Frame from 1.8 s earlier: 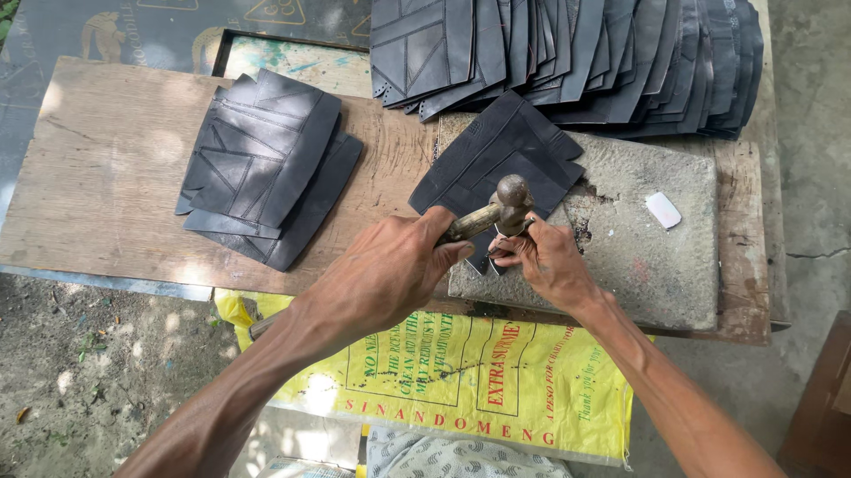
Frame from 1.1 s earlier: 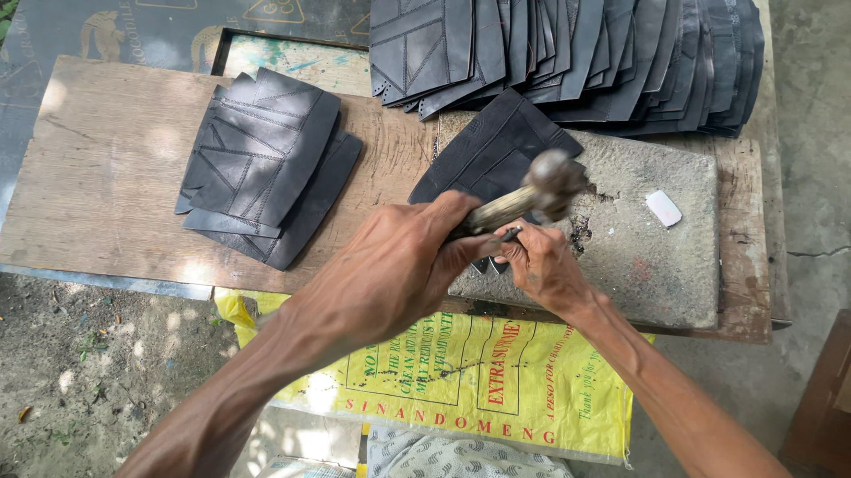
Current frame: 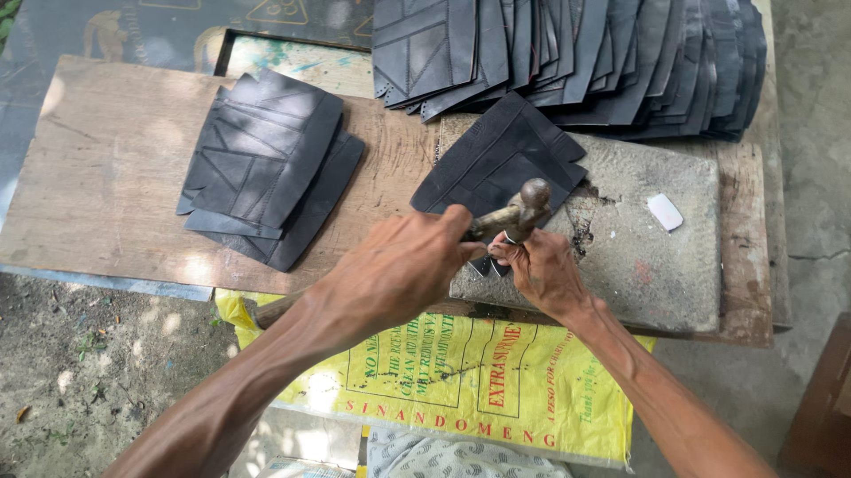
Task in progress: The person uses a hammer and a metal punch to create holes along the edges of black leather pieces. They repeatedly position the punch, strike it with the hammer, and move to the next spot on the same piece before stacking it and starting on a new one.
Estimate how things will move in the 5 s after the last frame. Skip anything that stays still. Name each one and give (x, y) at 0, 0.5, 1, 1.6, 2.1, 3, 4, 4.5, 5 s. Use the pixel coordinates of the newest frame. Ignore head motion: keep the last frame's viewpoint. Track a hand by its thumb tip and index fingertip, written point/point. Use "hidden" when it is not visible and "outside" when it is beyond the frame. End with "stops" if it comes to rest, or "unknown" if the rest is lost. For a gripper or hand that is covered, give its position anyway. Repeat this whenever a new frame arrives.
ball-peen hammer with wooden handle: (484, 226) (471, 226) (524, 187) (417, 224) (411, 199) (437, 191) (457, 225) (454, 228) (491, 209)
slim metal hole punch: (501, 243) (502, 241) (511, 237) (522, 233) (506, 242) (500, 244) stops
black stitched leather piece: (497, 167) (497, 167) (497, 167) (501, 179) (490, 181) (474, 179) stops
left hand: (478, 251)/(448, 252) (469, 254)/(437, 258) (536, 229)/(516, 197) (456, 232)/(429, 231) (442, 214)/(420, 206) (446, 211)/(413, 208) (459, 251)/(426, 257) (456, 250)/(416, 256) (495, 244)/(470, 223)
right hand: (495, 246)/(497, 244) (510, 229)/(500, 234) (509, 239)/(507, 245) (518, 227)/(516, 231) (497, 242)/(497, 245) (499, 244)/(488, 246) (494, 243)/(489, 242) (493, 243)/(487, 238) (495, 246)/(496, 251)

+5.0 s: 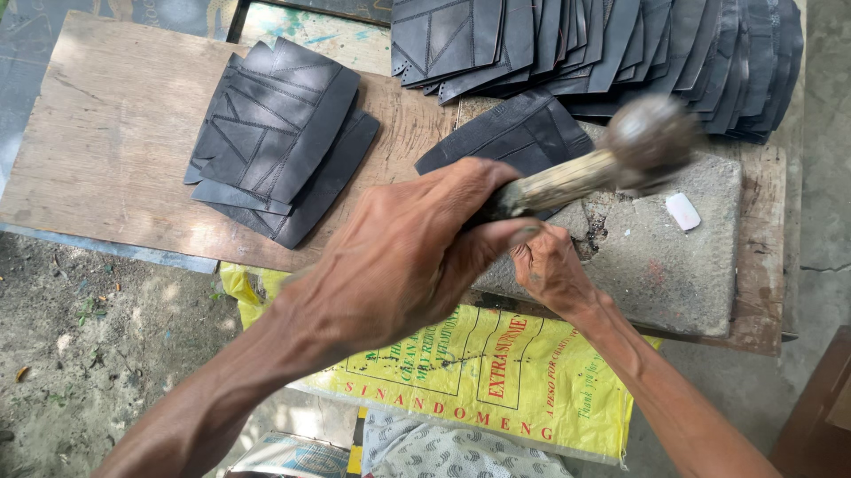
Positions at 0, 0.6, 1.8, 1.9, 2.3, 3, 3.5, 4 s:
ball-peen hammer with wooden handle: (519, 198) (481, 219) (536, 187) (519, 205) (480, 216) (486, 207) (474, 222) (426, 174)
slim metal hole punch: (506, 237) (506, 238) hidden hidden (510, 234) (513, 227) (507, 234) (547, 258)
left hand: (523, 235)/(494, 211) (482, 240)/(441, 239) (564, 226)/(535, 191) (536, 231)/(497, 223) (481, 239)/(439, 241) (483, 234)/(446, 232) (459, 246)/(436, 248) (449, 193)/(432, 185)
right hand: (508, 238)/(508, 243) (509, 224)/(503, 225) (516, 244)/(516, 248) (510, 237)/(505, 238) (516, 220)/(507, 221) (503, 228)/(501, 228) (507, 224)/(504, 222) (540, 245)/(529, 233)

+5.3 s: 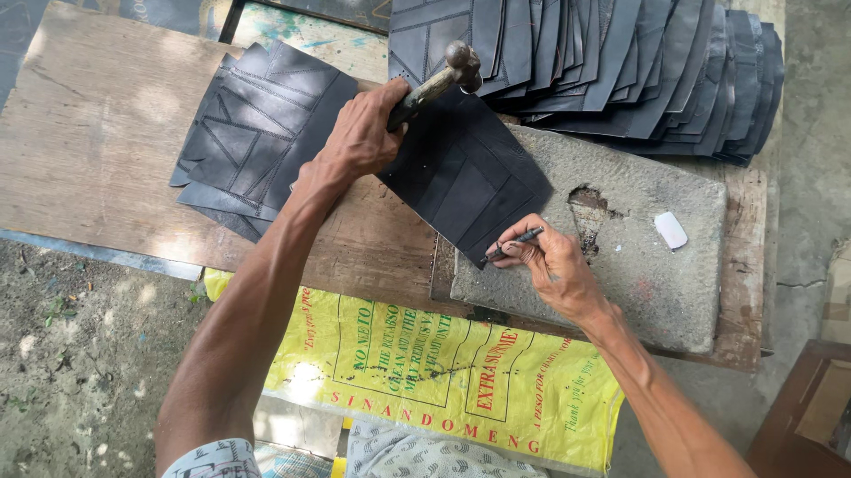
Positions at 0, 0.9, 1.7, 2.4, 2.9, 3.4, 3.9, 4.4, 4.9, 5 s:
ball-peen hammer with wooden handle: (408, 105) (471, 219) (493, 245) (470, 233) (507, 224) (488, 236) (480, 230) (546, 211) (480, 235) (478, 232)
black stitched leather piece: (463, 175) (494, 183) stops
left hand: (399, 119)/(398, 108) (474, 241)/(437, 241) (496, 259)/(468, 250) (473, 257)/(434, 254) (509, 252)/(472, 241) (484, 260)/(445, 264) (481, 257)/(441, 255) (542, 259)/(519, 227) (479, 260)/(442, 258) (479, 257)/(442, 255)
right hand: (507, 244)/(502, 248) (498, 248)/(490, 246) (499, 255)/(497, 247) (506, 236)/(497, 237) (496, 243)/(495, 240) (507, 236)/(499, 242) (511, 228)/(502, 239) (501, 242)/(506, 247) (519, 227)/(506, 234) (519, 227)/(506, 234)

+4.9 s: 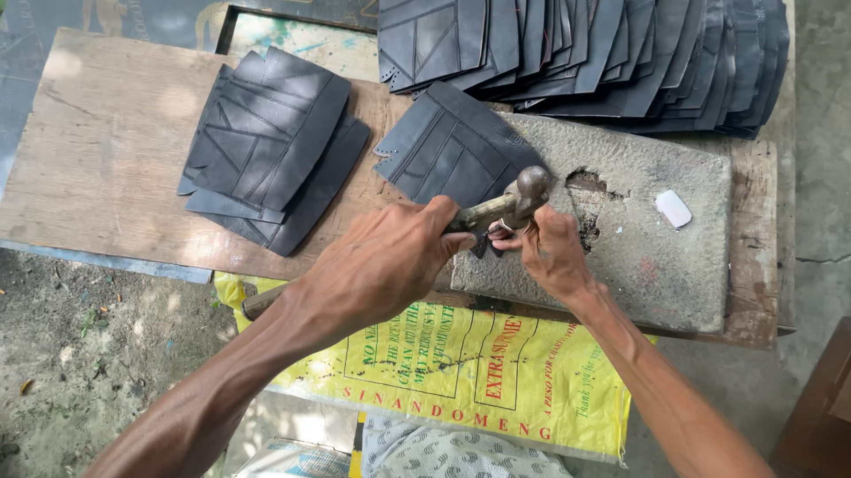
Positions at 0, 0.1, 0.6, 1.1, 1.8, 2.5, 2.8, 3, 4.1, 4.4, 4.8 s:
ball-peen hammer with wooden handle: (471, 218) (468, 215) (470, 216) (538, 176) (412, 197) (402, 196) (372, 160) (400, 162) (459, 227) (491, 219) (454, 228)
slim metal hole punch: (500, 231) (499, 230) (500, 231) (510, 228) (525, 223) (506, 243) (502, 246) (502, 245) (500, 243) (497, 244) (493, 246)
black stitched leather piece: (459, 159) (459, 159) (459, 159) (459, 159) (465, 168) (456, 175) (442, 170) stops
left hand: (470, 242)/(435, 243) (470, 239)/(435, 240) (474, 243)/(438, 238) (543, 203)/(513, 196) (447, 208)/(417, 203) (433, 211)/(408, 203) (392, 173)/(373, 179) (407, 176)/(388, 178) (475, 253)/(441, 248) (498, 239)/(469, 230) (457, 255)/(421, 254)
right hand: (518, 213)/(505, 222) (518, 213)/(506, 221) (508, 214)/(499, 224) (510, 226)/(519, 227) (524, 218)/(519, 221) (499, 241)/(498, 246) (501, 242)/(495, 248) (504, 242)/(496, 246) (490, 247)/(493, 243) (494, 252)/(497, 248) (500, 236)/(490, 235)

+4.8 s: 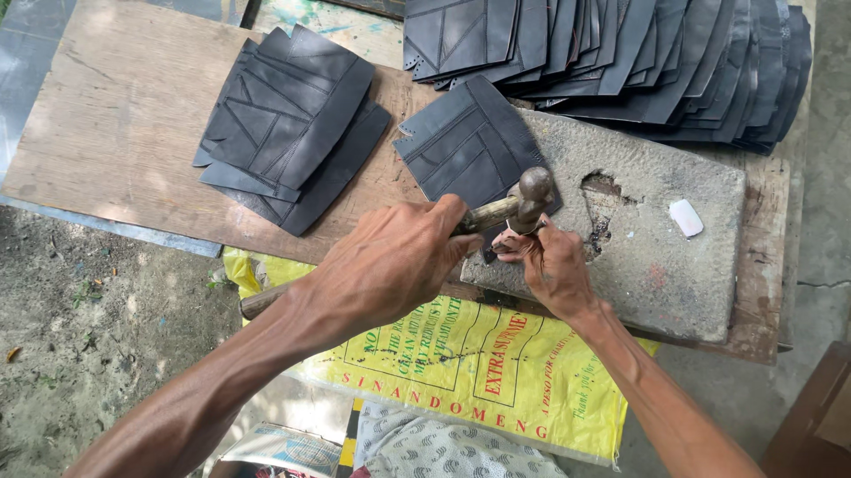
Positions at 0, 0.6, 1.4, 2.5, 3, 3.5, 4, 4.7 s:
ball-peen hammer with wooden handle: (476, 218) (477, 224) (486, 221) (493, 219) (479, 220) (488, 220) (495, 207) (356, 240)
slim metal hole punch: (507, 242) (506, 242) (509, 240) (509, 239) (507, 238) (511, 234) (513, 232) (532, 233)
left hand: (478, 244)/(440, 242) (477, 249)/(443, 243) (482, 249)/(447, 239) (484, 248)/(448, 241) (471, 250)/(438, 243) (482, 244)/(448, 237) (491, 228)/(463, 225) (364, 248)/(365, 230)
right hand: (514, 232)/(504, 230) (511, 236)/(502, 231) (515, 230)/(503, 232) (507, 235)/(502, 235) (517, 227)/(508, 225) (505, 234)/(502, 233) (499, 232)/(499, 232) (529, 222)/(523, 235)

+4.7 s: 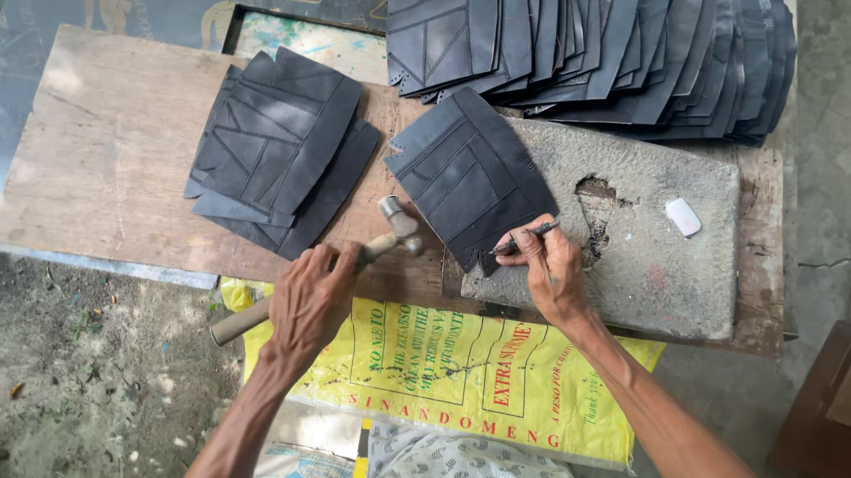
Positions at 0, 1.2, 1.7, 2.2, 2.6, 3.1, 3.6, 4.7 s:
ball-peen hammer with wooden handle: (348, 259) (330, 257) (330, 257) (330, 257) (330, 257) (330, 257) (330, 257) (339, 251)
slim metal hole punch: (524, 239) (539, 290) (556, 274) (510, 309) (636, 234) (623, 229) (601, 215) (512, 238)
black stitched leather piece: (471, 179) (428, 21) (415, 1) stops
black stitched leather piece: (274, 131) (274, 131) (279, 124) (278, 113) (538, 180) (549, 193) (500, 177) (499, 168)
left hand: (357, 266)/(357, 249) (374, 60)/(361, 14) (280, 138)/(237, 106) (263, 102)/(253, 71) (438, 251)/(450, 219) (461, 214)/(471, 178) (461, 234)/(452, 207) (383, 244)/(361, 222)
right hand: (520, 229)/(515, 242) (548, 274)/(539, 282) (562, 260)/(555, 267) (514, 287)/(508, 302) (663, 227)/(633, 227) (638, 215)/(624, 220) (612, 206)/(598, 208) (504, 239)/(501, 244)

